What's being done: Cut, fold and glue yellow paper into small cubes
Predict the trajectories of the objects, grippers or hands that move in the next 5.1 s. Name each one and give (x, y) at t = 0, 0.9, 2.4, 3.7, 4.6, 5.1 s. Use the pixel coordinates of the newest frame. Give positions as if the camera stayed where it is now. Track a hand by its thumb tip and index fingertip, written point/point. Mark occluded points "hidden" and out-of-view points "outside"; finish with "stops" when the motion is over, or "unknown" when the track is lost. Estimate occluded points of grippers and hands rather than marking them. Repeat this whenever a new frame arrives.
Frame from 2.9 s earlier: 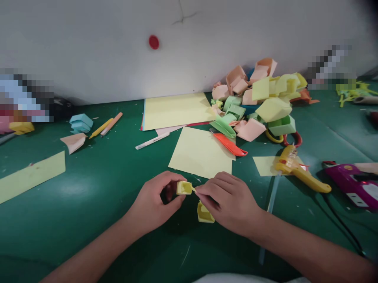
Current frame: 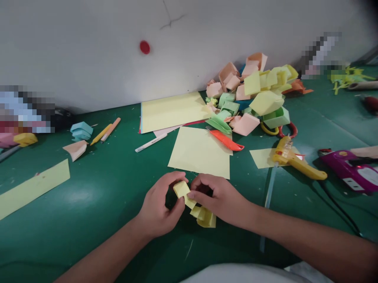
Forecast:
small yellow paper box: (181, 189) (180, 181) (185, 180) (181, 185) (179, 182) (178, 182)
yellow paper cube with folded spring: (206, 218) (204, 200) (208, 185) (203, 197) (196, 212) (194, 214)
left hand: (180, 194)/(186, 175) (181, 184)/(184, 175) (184, 183)/(186, 173) (176, 185)/(185, 180) (173, 184)/(182, 177) (171, 182)/(180, 177)
right hand: (188, 194)/(193, 197) (192, 196)/(190, 190) (192, 184)/(194, 186) (189, 193)/(192, 193) (189, 203)/(189, 199) (187, 205)/(185, 195)

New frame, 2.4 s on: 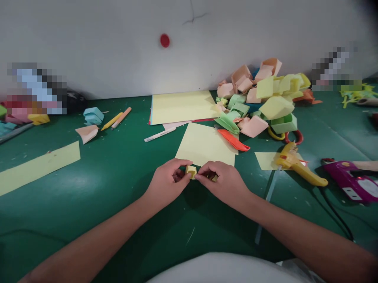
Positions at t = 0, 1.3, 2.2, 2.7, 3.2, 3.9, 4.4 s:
small yellow paper box: (191, 171) (186, 175) (185, 172) (184, 172) stops
yellow paper cube with folded spring: (213, 178) (208, 188) (200, 200) (199, 203) (199, 202) (199, 201) (201, 198)
left hand: (191, 174)/(193, 165) (182, 175)/(192, 171) (179, 173)/(189, 168) (178, 172)/(187, 168) (176, 171)/(186, 165) (178, 169)/(187, 164) (179, 172)/(189, 164)
right hand: (198, 176)/(199, 178) (195, 183)/(197, 183) (194, 192)/(194, 188) (192, 194)/(191, 185) (192, 190)/(191, 183) (193, 188)/(192, 181) (195, 184)/(195, 183)

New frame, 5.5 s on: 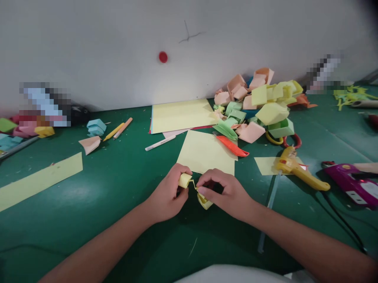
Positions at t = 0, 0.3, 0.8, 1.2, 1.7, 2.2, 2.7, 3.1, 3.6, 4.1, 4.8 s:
small yellow paper box: (185, 181) (186, 181) (188, 187) (186, 185) (187, 197) (188, 207) (188, 205) (187, 191) (191, 185) (191, 185) (194, 189)
yellow paper cube with folded spring: (205, 200) (205, 200) (205, 202) (201, 193) (203, 193) (203, 194) (205, 197) (201, 190) (202, 185) (202, 184) (204, 190)
left hand: (185, 188)/(191, 177) (186, 188)/(192, 174) (197, 194)/(197, 186) (191, 189)/(193, 183) (191, 197)/(196, 188) (190, 206)/(199, 197) (190, 205)/(198, 195) (191, 203)/(195, 182) (189, 193)/(195, 167) (192, 189)/(191, 180) (198, 196)/(196, 183)
right hand: (200, 189)/(199, 190) (200, 187)/(196, 190) (195, 190)/(199, 190) (196, 201)/(195, 184) (204, 205)/(200, 177) (205, 203)/(202, 177) (205, 209)/(198, 189) (201, 198)/(196, 188) (201, 192)/(196, 182) (202, 192)/(197, 181) (204, 187)/(195, 191)

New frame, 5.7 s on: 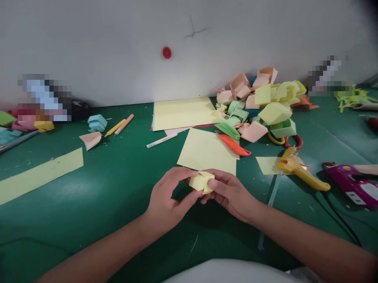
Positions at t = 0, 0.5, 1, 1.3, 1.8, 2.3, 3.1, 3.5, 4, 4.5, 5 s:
small yellow paper box: (196, 182) (196, 185) (198, 185) (198, 184) (200, 183) (198, 192) (198, 197) (196, 194) (195, 191) (193, 188) (194, 188)
yellow paper cube with folded spring: (206, 182) (207, 183) (207, 183) (205, 182) (205, 182) (203, 190) (203, 199) (202, 195) (202, 192) (199, 189) (199, 189)
left hand: (196, 188)/(196, 177) (192, 188)/(201, 180) (195, 191)/(198, 181) (198, 190)/(198, 178) (193, 186)/(201, 173) (199, 196)/(196, 189) (203, 211)/(204, 187) (201, 203)/(202, 186) (202, 203)/(203, 182) (200, 199)/(203, 177) (198, 198)/(202, 174)
right hand: (208, 181)/(199, 181) (207, 196)/(202, 174) (210, 196)/(200, 174) (205, 191)/(195, 176) (207, 188)/(196, 177) (206, 194)/(194, 184) (208, 201)/(194, 194) (205, 197)/(195, 188) (207, 193)/(199, 192) (207, 186)/(200, 195) (204, 188)/(199, 195)

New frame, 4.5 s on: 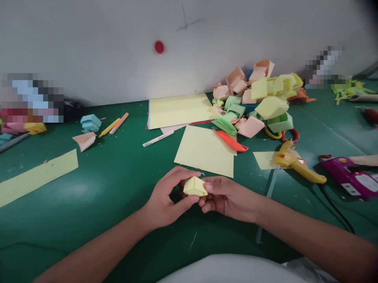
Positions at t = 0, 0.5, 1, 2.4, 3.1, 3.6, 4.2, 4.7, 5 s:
yellow paper cube with folded spring: (196, 187) (195, 187) (195, 183) (190, 193) (188, 189) (179, 179) (152, 158) (142, 151) (142, 151)
white pen: (158, 138) (158, 138) (158, 138) (159, 139) (182, 149) (219, 155) (221, 161) (216, 173) (220, 172)
notched yellow paper sheet: (205, 151) (205, 151) (205, 151) (205, 151) (205, 151) (205, 151) (206, 154) (201, 163) (200, 163)
orange utility knife: (231, 141) (231, 141) (231, 141) (231, 141) (231, 141) (231, 141) (231, 141) (231, 141) (230, 129)
left hand: (197, 197)/(199, 175) (195, 197)/(198, 172) (192, 190)/(197, 176) (189, 203)/(193, 188) (190, 195)/(196, 181) (178, 174)/(182, 171) (156, 162)/(158, 151) (166, 172)/(173, 160) (177, 189)/(186, 174)
right hand: (203, 184)/(197, 193) (201, 185)/(196, 192) (201, 185)/(197, 181) (168, 145)/(161, 137) (189, 149)/(185, 148) (220, 156)/(214, 156) (222, 164)/(212, 160) (219, 169)/(211, 165) (235, 147)/(228, 141)

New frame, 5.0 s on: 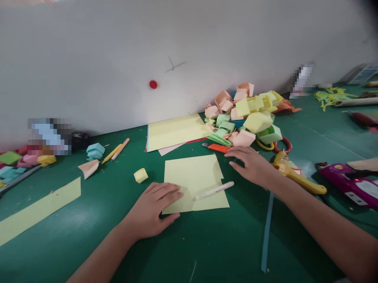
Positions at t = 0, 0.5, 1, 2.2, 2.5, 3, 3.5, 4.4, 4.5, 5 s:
white pen: (214, 190) (214, 190) (214, 190) (188, 200) (178, 219) (124, 215) (116, 211) stops
notched yellow paper sheet: (194, 183) (194, 180) (196, 185) (192, 182) (192, 182) (192, 182) (200, 183) (186, 184) stops
orange utility knife: (220, 149) (222, 152) (227, 164) (222, 161) (225, 156) (222, 154) (217, 168) (207, 194) stops
left hand: (177, 211)/(184, 195) (175, 207)/(182, 201) (171, 209)/(184, 204) (169, 209)/(178, 206) (158, 221)/(162, 225) (118, 203)/(125, 199) (187, 215)/(196, 201) (173, 210)/(186, 189) (174, 208)/(187, 188) (182, 206)/(190, 186)
right hand: (231, 163)/(224, 157) (229, 158)/(223, 148) (233, 167)/(225, 158) (226, 165)/(218, 159) (233, 160)/(224, 155) (232, 163)/(226, 157) unknown

